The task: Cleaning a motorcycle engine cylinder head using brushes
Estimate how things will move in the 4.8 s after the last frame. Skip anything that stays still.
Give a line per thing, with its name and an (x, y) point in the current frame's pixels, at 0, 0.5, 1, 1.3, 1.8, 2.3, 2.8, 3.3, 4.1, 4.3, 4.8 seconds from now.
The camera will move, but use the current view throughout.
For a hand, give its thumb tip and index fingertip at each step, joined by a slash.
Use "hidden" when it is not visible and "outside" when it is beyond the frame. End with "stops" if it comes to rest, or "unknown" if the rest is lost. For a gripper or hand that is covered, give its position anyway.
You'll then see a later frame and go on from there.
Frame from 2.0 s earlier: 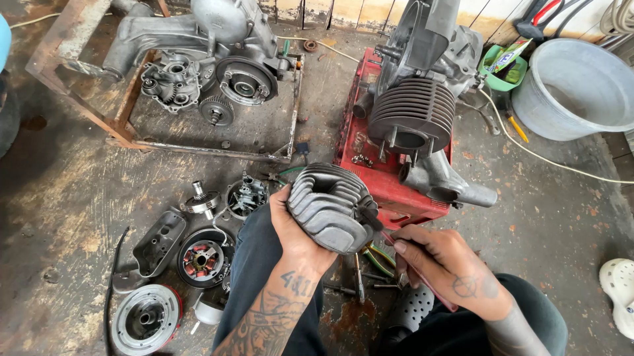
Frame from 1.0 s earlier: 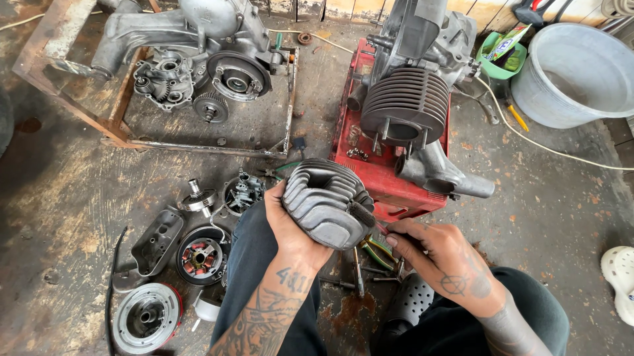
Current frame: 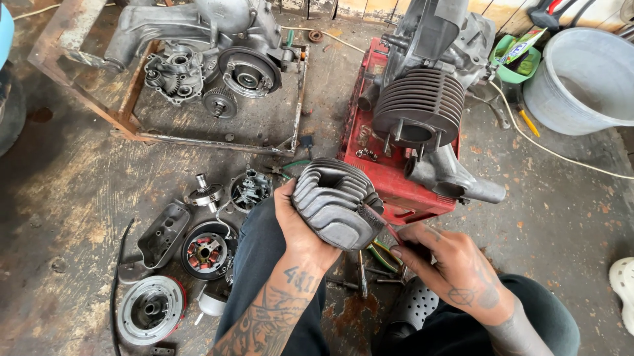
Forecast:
finned metal cylinder head: (337, 204) (335, 203) (336, 202) (337, 202) (341, 205) (356, 215) (363, 222) (360, 218) (345, 202) (345, 201) (354, 201)
red toothbrush: (404, 247) (402, 248) (391, 253) (392, 254) (403, 249) (414, 236) (431, 230) (435, 242) (400, 251) (386, 266) (400, 262)
left hand: (288, 182)/(308, 184) (289, 181)/(304, 186) (290, 181)/(305, 189) (291, 180)/(306, 189) (296, 181)/(314, 185) (320, 189)/(347, 193) (338, 196)/(370, 195) (318, 192)/(345, 187) (295, 192)/(316, 189) (295, 191)/(327, 177) (302, 190)/(340, 176)
right hand: (400, 258)/(400, 243) (399, 262)/(405, 251) (385, 263)/(392, 251) (387, 260)/(396, 251) (393, 255)/(394, 235) (412, 248)/(404, 228) (410, 248)/(395, 222) (420, 255)/(413, 235) (391, 263)/(396, 246) (377, 269)/(385, 257) (392, 273)/(398, 259)

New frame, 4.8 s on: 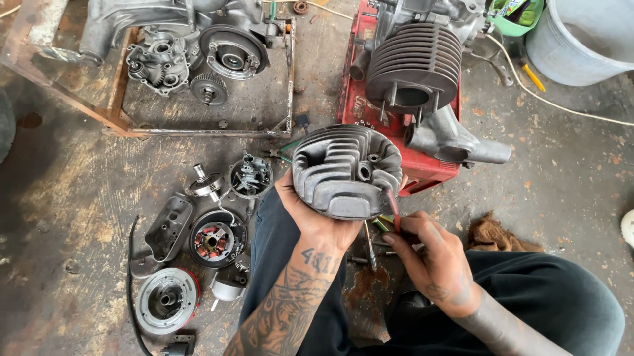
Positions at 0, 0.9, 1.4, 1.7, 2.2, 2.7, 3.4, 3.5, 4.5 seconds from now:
finned metal cylinder head: (347, 172) (365, 182) (381, 188) (369, 184) (361, 174) (335, 165) (352, 179) (349, 177) (378, 197)
red toothbrush: (398, 229) (424, 225) (450, 237) (447, 233) (433, 229) (415, 236) (423, 226) (443, 202) (452, 211)
left hand: (293, 166)/(330, 148) (322, 165)/(348, 160) (357, 176)/(370, 142) (324, 166)/(350, 162) (298, 159)/(331, 148) (281, 162)/(310, 144) (305, 163)/(307, 177) (305, 165)/(313, 173) (323, 164)/(353, 155)
right hand: (390, 240)/(396, 226) (419, 238)/(414, 214) (430, 249)/(409, 222) (426, 241)/(417, 216) (422, 238)/(421, 223) (405, 246)/(407, 235) (405, 233)/(399, 213) (422, 210)/(422, 190) (436, 220)/(435, 202)

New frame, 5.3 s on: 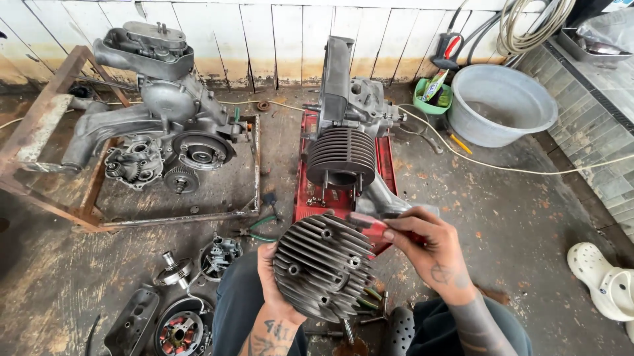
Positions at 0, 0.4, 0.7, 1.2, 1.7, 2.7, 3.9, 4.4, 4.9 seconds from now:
finned metal cylinder head: (323, 267) (323, 263) (331, 274) (335, 284) (319, 262) (312, 249) (284, 239) (282, 234) (290, 243)
red toothbrush: (396, 231) (389, 229) (391, 228) (392, 236) (379, 246) (370, 249) (361, 243) (372, 243) (371, 244)
left hand: (281, 243)/(311, 237) (279, 249)/(305, 247) (288, 260)/(317, 259) (299, 276)/(331, 244) (291, 250)/(312, 228) (267, 241)/(294, 232) (243, 234)/(260, 233) (241, 239)/(257, 241) (241, 246)/(276, 219)
right hand: (386, 236)/(387, 226) (378, 235)/(375, 231) (379, 236)/(375, 232) (380, 245)/(377, 235) (370, 256)/(367, 248) (361, 255)/(355, 244) (348, 254)/(344, 240) (362, 255)/(361, 240) (358, 251)/(359, 241)

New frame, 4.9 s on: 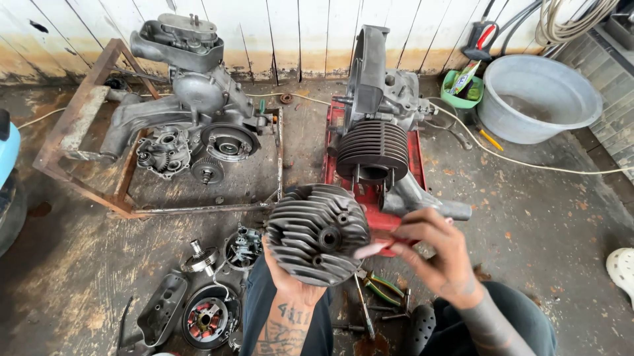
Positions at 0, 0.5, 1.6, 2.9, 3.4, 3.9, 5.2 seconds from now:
finned metal cylinder head: (318, 234) (321, 230) (345, 245) (345, 238) (364, 231) (380, 243) (330, 228)
red toothbrush: (404, 239) (442, 212) (419, 221) (390, 260) (411, 220) (416, 249) (431, 224)
left hand: (269, 235)/(304, 209) (272, 226)/(299, 208) (296, 228)/(321, 224) (292, 222)/(310, 225) (307, 219)/(321, 232) (314, 220)/(367, 223) (282, 218)/(321, 198)
right hand: (390, 245)/(391, 235) (422, 213)/(426, 205) (410, 230)/(412, 218) (371, 210)/(371, 208) (392, 213)/(386, 201) (384, 266)/(407, 222) (404, 228)/(413, 213)

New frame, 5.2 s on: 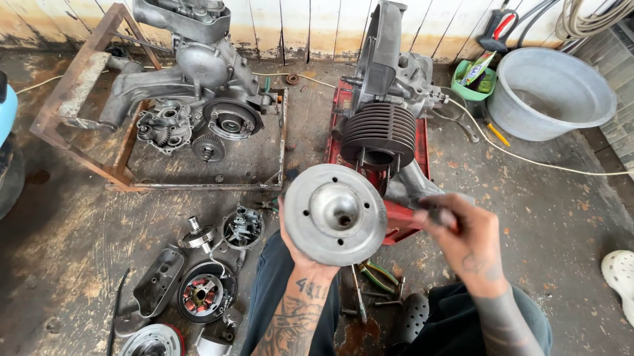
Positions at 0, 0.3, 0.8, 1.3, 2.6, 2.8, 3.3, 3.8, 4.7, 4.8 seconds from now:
finned metal cylinder head: (334, 215) (332, 218) (333, 225) (321, 228) (320, 231) (324, 233) (330, 230) (325, 233) (346, 241) (351, 242)
red toothbrush: (439, 216) (431, 243) (404, 236) (423, 225) (424, 216) (387, 257) (432, 210) (411, 233) (429, 208) (421, 216)
left hand: (286, 202)/(326, 184) (277, 204)/(316, 183) (278, 204)/(319, 189) (286, 197)/(322, 184) (284, 197)/(311, 190) (285, 196)/(311, 189) (287, 197)/(313, 191) (292, 199)/(317, 194) (318, 206)/(352, 200) (319, 207)/(354, 201)
right hand: (411, 218)/(421, 204) (420, 251)/(420, 230) (398, 251)/(395, 237) (406, 239)/(407, 225) (412, 228)/(414, 215) (379, 272)/(379, 258) (419, 219)/(424, 212) (402, 241)/(405, 238) (422, 212)/(425, 209) (410, 222)/(416, 218)

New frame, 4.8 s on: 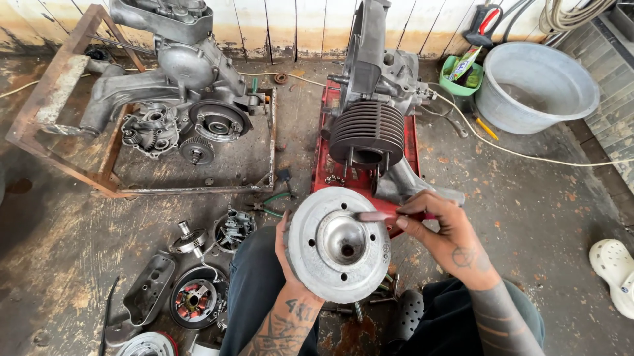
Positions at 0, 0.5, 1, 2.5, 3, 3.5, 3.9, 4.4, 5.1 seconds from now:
finned metal cylinder head: (338, 244) (355, 250) (357, 254) (342, 242) (306, 226) stops
red toothbrush: (404, 216) (405, 201) (375, 235) (381, 228) (375, 242) (368, 260) (369, 253) (385, 233) (374, 246)
left hand: (304, 210)/(339, 203) (307, 217)/(342, 210) (312, 221)/(346, 212) (294, 217)/(328, 204) (266, 212)/(308, 195) (263, 212)/(304, 196) (265, 205)/(306, 189) (266, 204)/(304, 192) (263, 205)/(297, 196)
right hand: (393, 222)/(400, 218) (394, 207)/(397, 203) (365, 250)/(363, 235) (368, 240)/(369, 230) (364, 260)/(365, 245) (360, 274)/(360, 260) (359, 268)/(358, 254) (370, 245)/(375, 238) (365, 260)/(363, 250)

